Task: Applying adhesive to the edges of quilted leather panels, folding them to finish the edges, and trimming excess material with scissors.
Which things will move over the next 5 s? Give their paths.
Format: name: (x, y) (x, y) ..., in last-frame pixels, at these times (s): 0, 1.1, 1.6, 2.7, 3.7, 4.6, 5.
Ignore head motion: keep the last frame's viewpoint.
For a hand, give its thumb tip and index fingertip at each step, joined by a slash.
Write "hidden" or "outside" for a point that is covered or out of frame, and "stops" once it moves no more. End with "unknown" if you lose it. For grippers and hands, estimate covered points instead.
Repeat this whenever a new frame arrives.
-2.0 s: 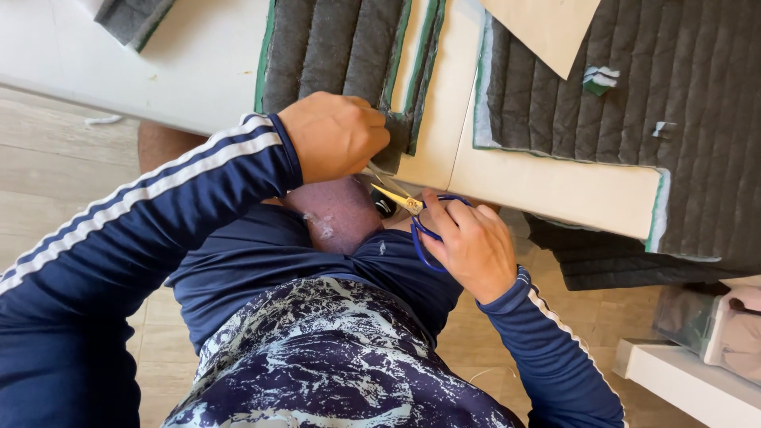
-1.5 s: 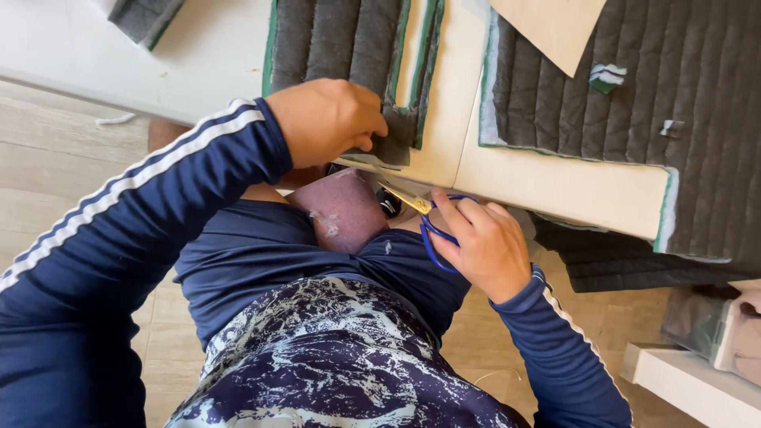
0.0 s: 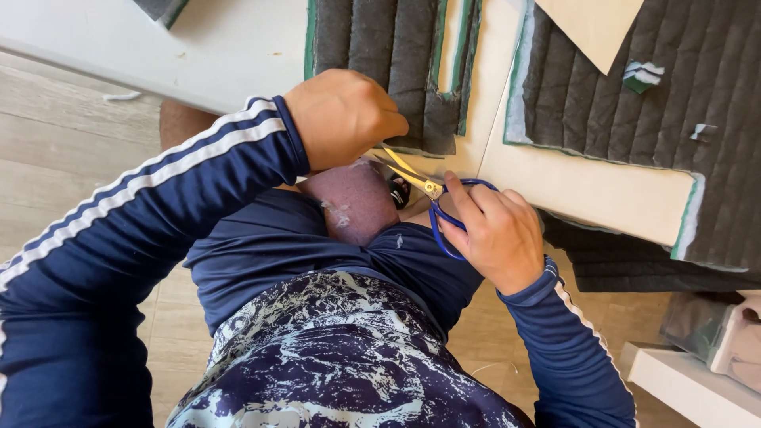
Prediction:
blue-handled scissors: (433, 189) (402, 200) (401, 194) (411, 214) (429, 213) (459, 212) (457, 206)
dark quilted panel with slot cutout: (392, 59) (389, 63) (390, 67) (390, 72) (394, 77) (392, 77) (398, 69)
left hand: (383, 130)/(380, 133) (347, 126)/(352, 127) (342, 119)/(359, 121) (381, 139)/(381, 140) (384, 124)/(394, 129) (422, 135)/(416, 135) (436, 122)/(422, 123)
right hand: (437, 216)/(448, 175) (409, 229)/(415, 186) (406, 220)/(413, 179) (415, 242)/(425, 203) (437, 242)/(449, 208) (464, 235)/(478, 205) (459, 231)/(475, 197)

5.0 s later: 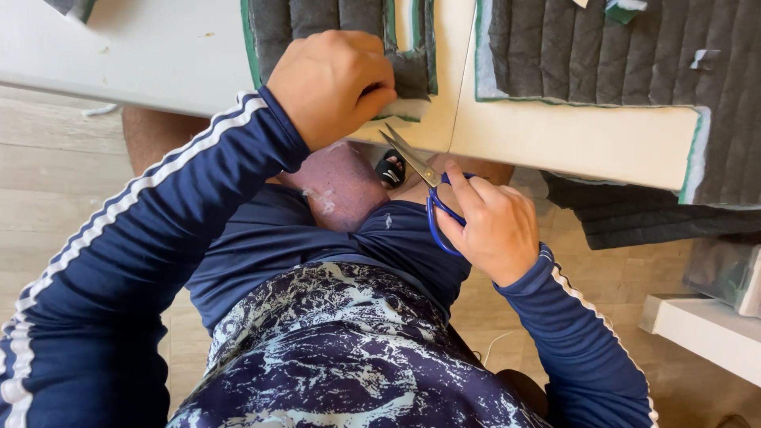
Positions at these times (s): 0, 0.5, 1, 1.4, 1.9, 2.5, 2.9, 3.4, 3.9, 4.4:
left hand: (391, 88)/(377, 91) (387, 112)/(379, 116) (377, 93)/(374, 96) (376, 95)/(376, 102) (376, 103)/(374, 107) (377, 101)/(380, 90) (347, 110)/(341, 114) (357, 105)/(350, 110) stops

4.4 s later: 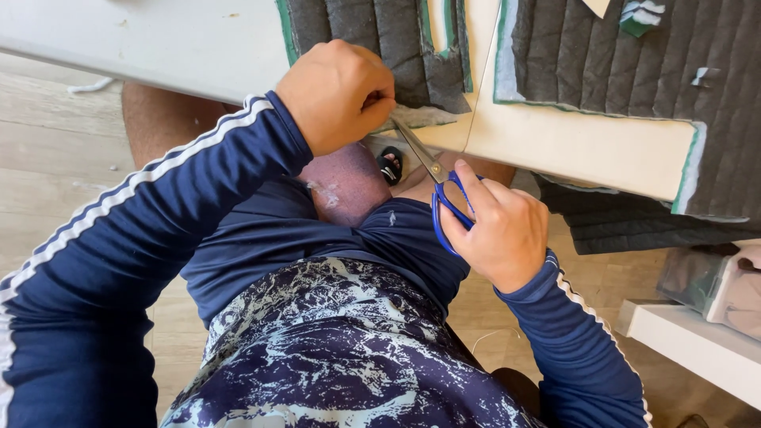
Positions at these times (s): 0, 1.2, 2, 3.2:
dark quilted panel with slot cutout: (373, 36) (402, 42) stops

